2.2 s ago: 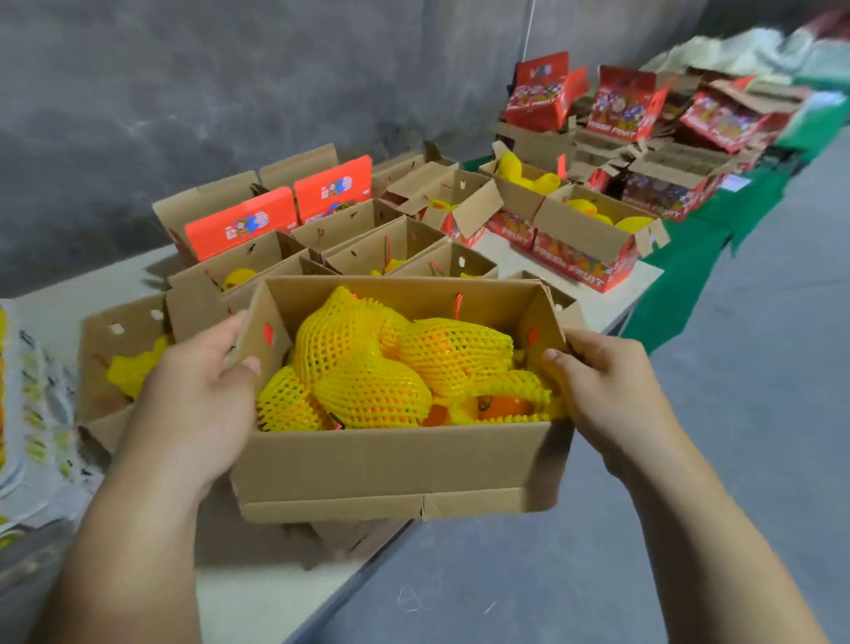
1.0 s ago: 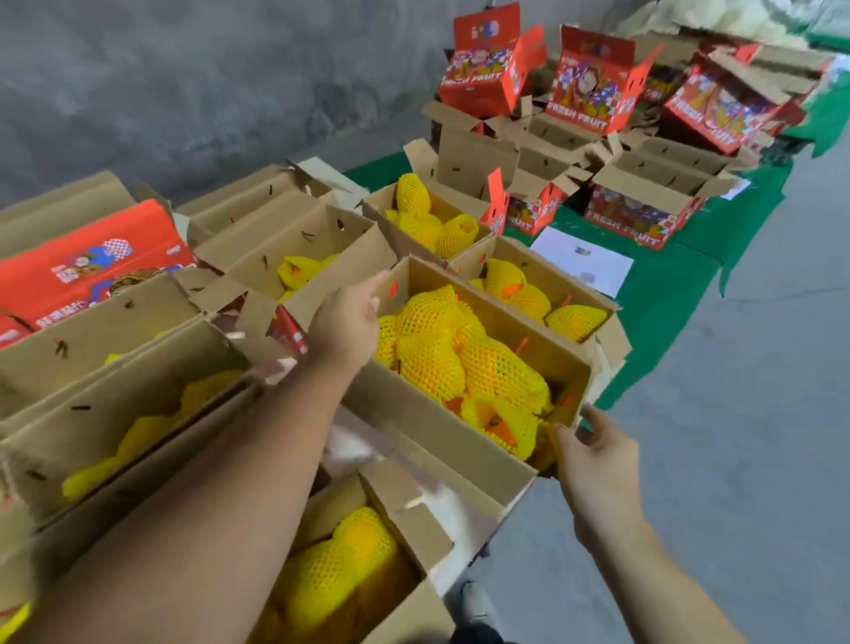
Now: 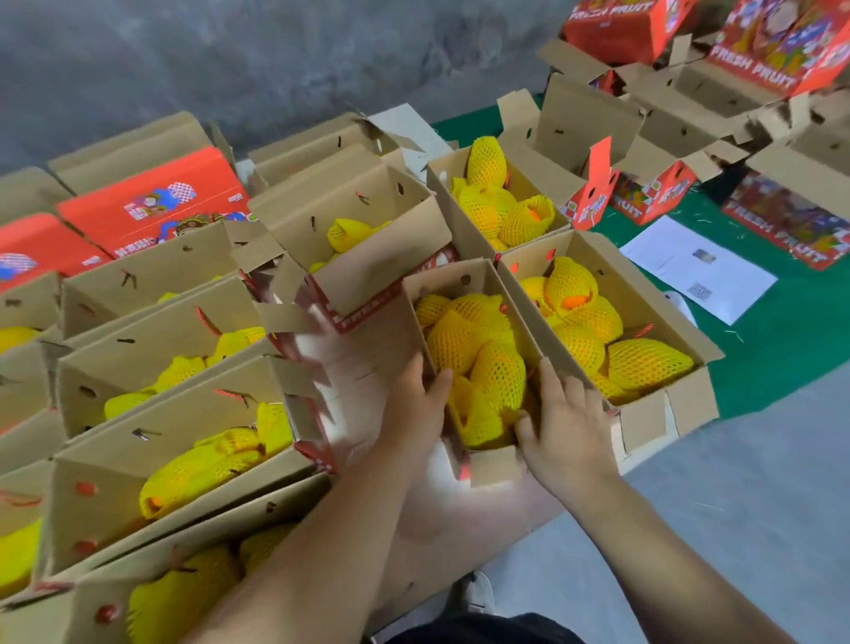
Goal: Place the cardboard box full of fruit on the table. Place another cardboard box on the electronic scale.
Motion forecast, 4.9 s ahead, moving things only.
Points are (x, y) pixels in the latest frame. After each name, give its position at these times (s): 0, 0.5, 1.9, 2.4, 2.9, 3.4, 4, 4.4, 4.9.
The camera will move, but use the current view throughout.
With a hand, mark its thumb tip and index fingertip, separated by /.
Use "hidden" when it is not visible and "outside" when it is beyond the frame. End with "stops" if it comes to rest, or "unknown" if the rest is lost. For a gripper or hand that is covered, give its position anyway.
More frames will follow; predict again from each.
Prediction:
cardboard fruit box: (474, 365) (455, 386) (455, 386) hidden hidden hidden hidden hidden hidden
cardboard fruit box: (199, 574) (199, 574) outside outside outside outside outside outside outside
left hand: (450, 366)/(436, 352) (278, 481)/(301, 461) outside unknown
right hand: (519, 406)/(546, 357) (320, 485)/(327, 436) outside unknown

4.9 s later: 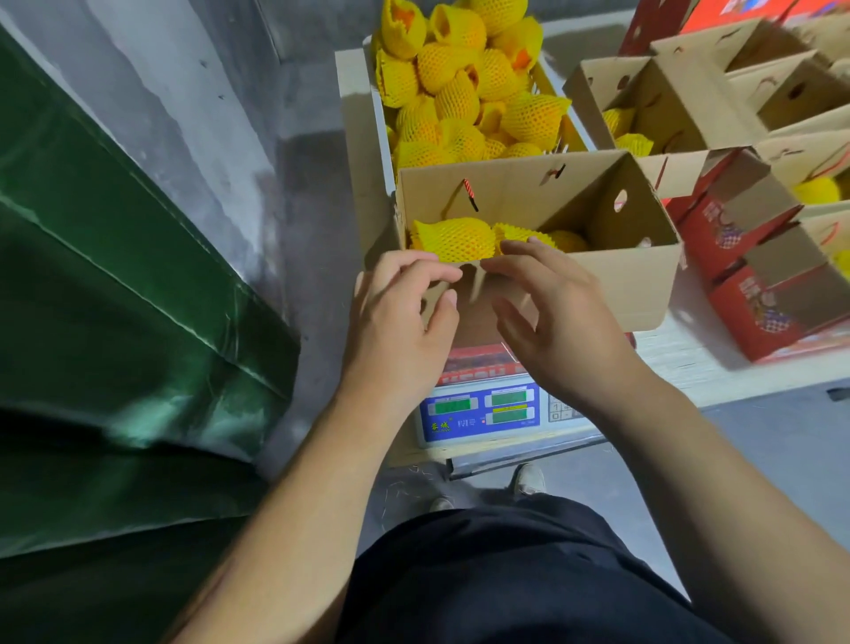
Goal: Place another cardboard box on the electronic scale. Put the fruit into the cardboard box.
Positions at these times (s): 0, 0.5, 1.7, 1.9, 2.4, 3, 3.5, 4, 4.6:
fruit in yellow foam net: (535, 120) (535, 120) (524, 121) (559, 79) (558, 256) stops
fruit in yellow foam net: (422, 157) (422, 157) (431, 119) (442, 88) (466, 165) (476, 207) (489, 241) (544, 211) (501, 241)
left hand: (443, 292)/(453, 276) (474, 213)/(485, 198) (462, 132)/(417, 94) (486, 74)/(428, 66) (517, 132)/(452, 119) (522, 225)/(463, 161) (499, 268)/(469, 208) (459, 247)/(461, 215) (472, 215)/(482, 190)
right hand: (503, 308)/(487, 270) (539, 237)/(525, 203) (516, 133)/(540, 75) (538, 80)/(573, 23) (612, 122)/(592, 127) (530, 195)/(506, 193) (519, 215)/(475, 220) (581, 182)/(566, 170) (541, 215)/(549, 167)

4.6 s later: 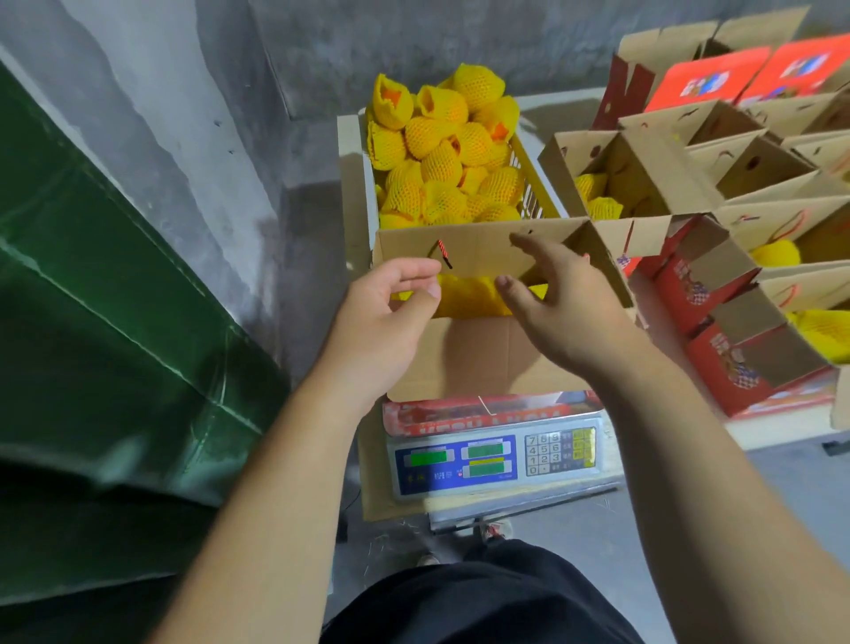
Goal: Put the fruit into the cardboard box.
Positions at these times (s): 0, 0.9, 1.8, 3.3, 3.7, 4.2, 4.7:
fruit in yellow foam net: hidden hidden (439, 261) (445, 281) (436, 288) (425, 300) (428, 293)
fruit in yellow foam net: hidden hidden (483, 252) (557, 226) (550, 236) (585, 208) (579, 258)
left hand: (434, 280)/(444, 258) (463, 223)/(452, 199) (455, 237)/(421, 213) (470, 234)/(455, 227) (473, 242)/(461, 245) (468, 257)/(443, 263) (484, 270)/(457, 258)
right hand: (501, 279)/(509, 236) (496, 161)/(493, 159) (480, 210)/(474, 208) (595, 179)/(558, 189) (566, 213)/(553, 210) (602, 175)/(599, 190) (543, 264)/(541, 208)

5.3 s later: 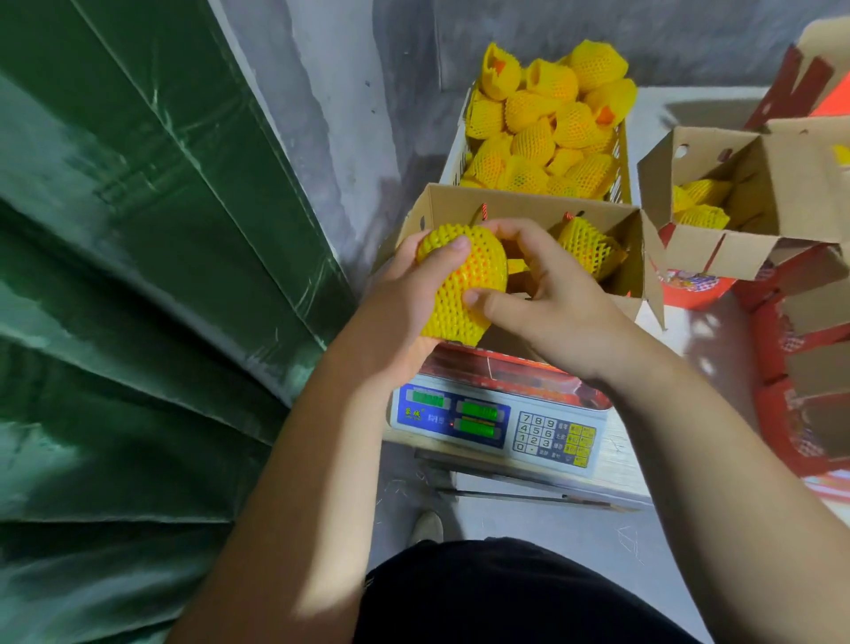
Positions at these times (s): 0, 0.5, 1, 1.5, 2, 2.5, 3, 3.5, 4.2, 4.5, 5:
fruit in yellow foam net: (461, 281) (466, 271) (533, 244) stops
fruit in yellow foam net: (499, 72) (499, 72) (499, 72) (499, 72) (499, 72) (475, 80) (500, 63) (491, 89) stops
fruit in yellow foam net: (551, 81) (551, 81) (551, 81) (551, 81) (551, 81) (551, 81) (551, 81) (551, 95) (526, 93) (524, 108) (523, 110)
fruit in yellow foam net: (533, 142) (533, 142) (533, 142) (533, 142) (533, 142) (533, 142) (533, 142) (536, 146) (547, 138) (544, 137) (554, 134)
left hand: (467, 241)/(465, 232) (466, 227)/(462, 219) (432, 192)/(441, 180) (511, 123)/(517, 116) (541, 124)/(543, 92) (537, 127)/(520, 86) (519, 53)/(499, 29) (564, 98)/(537, 86) (545, 91)/(531, 80) (542, 103)/(528, 92) (541, 94)/(519, 93)
right hand: (470, 297)/(475, 242) (457, 281)/(482, 212) (526, 212)/(541, 180) (585, 75)/(557, 79) (573, 144)/(549, 139) (574, 148)/(549, 147) (522, 138)/(555, 150) (514, 143)/(548, 148) (526, 129)/(563, 158) (525, 127)/(559, 145) (526, 127)/(565, 145)

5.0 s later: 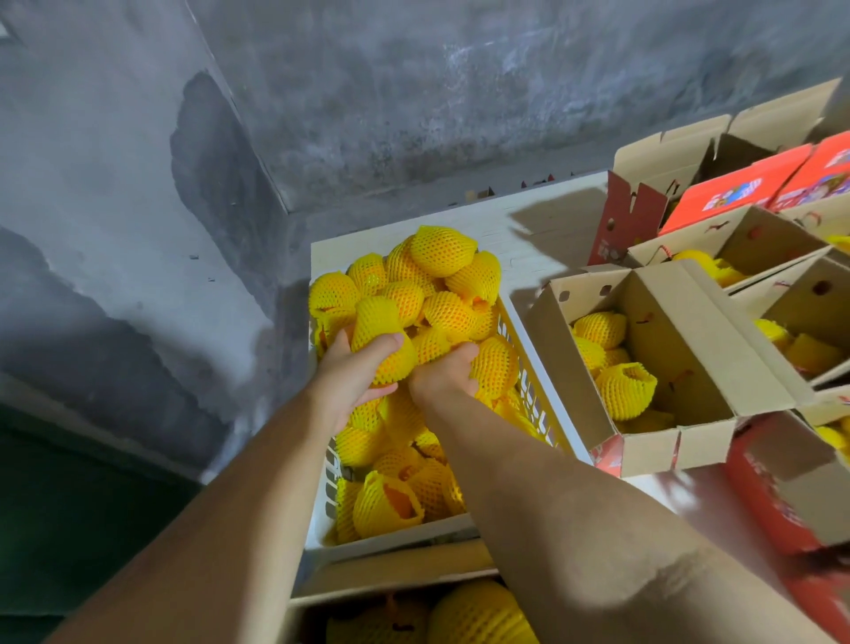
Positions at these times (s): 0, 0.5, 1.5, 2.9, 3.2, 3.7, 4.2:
fruit in yellow foam net: (382, 337) (388, 397) outside outside stops
fruit in yellow foam net: (430, 347) (461, 387) outside outside outside hidden hidden
left hand: (399, 330)/(369, 316) (376, 362)/(372, 363) outside outside outside outside outside
right hand: (394, 353)/(448, 355) (438, 372)/(448, 374) outside outside outside outside outside

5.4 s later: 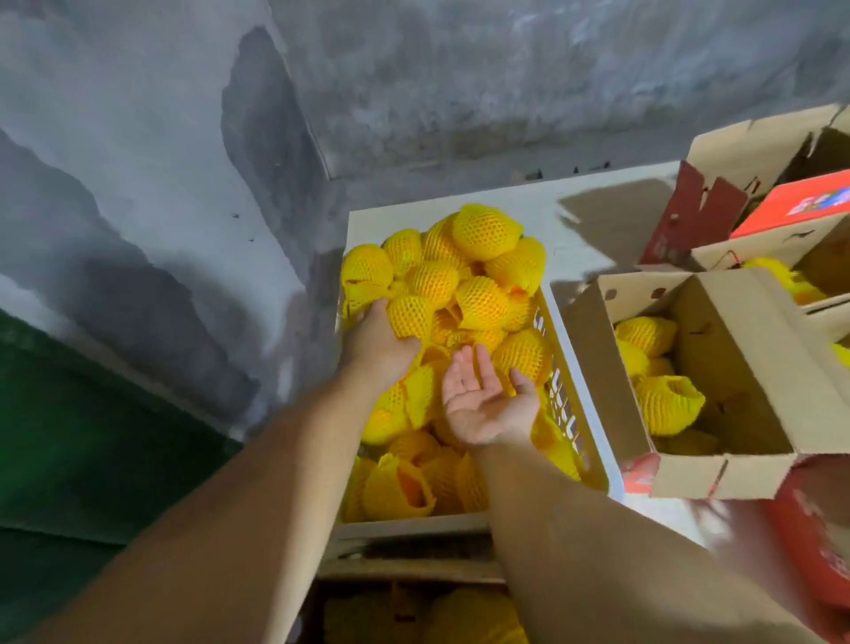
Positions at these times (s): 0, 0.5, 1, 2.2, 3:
fruit in yellow foam net: (409, 320) (433, 301) (373, 488) outside outside
left hand: (418, 343)/(391, 306) (422, 322)/(403, 280) (418, 570)/(346, 429) outside outside
right hand: (505, 366)/(469, 349) (407, 304)/(433, 312) (317, 587)/(349, 502) outside outside

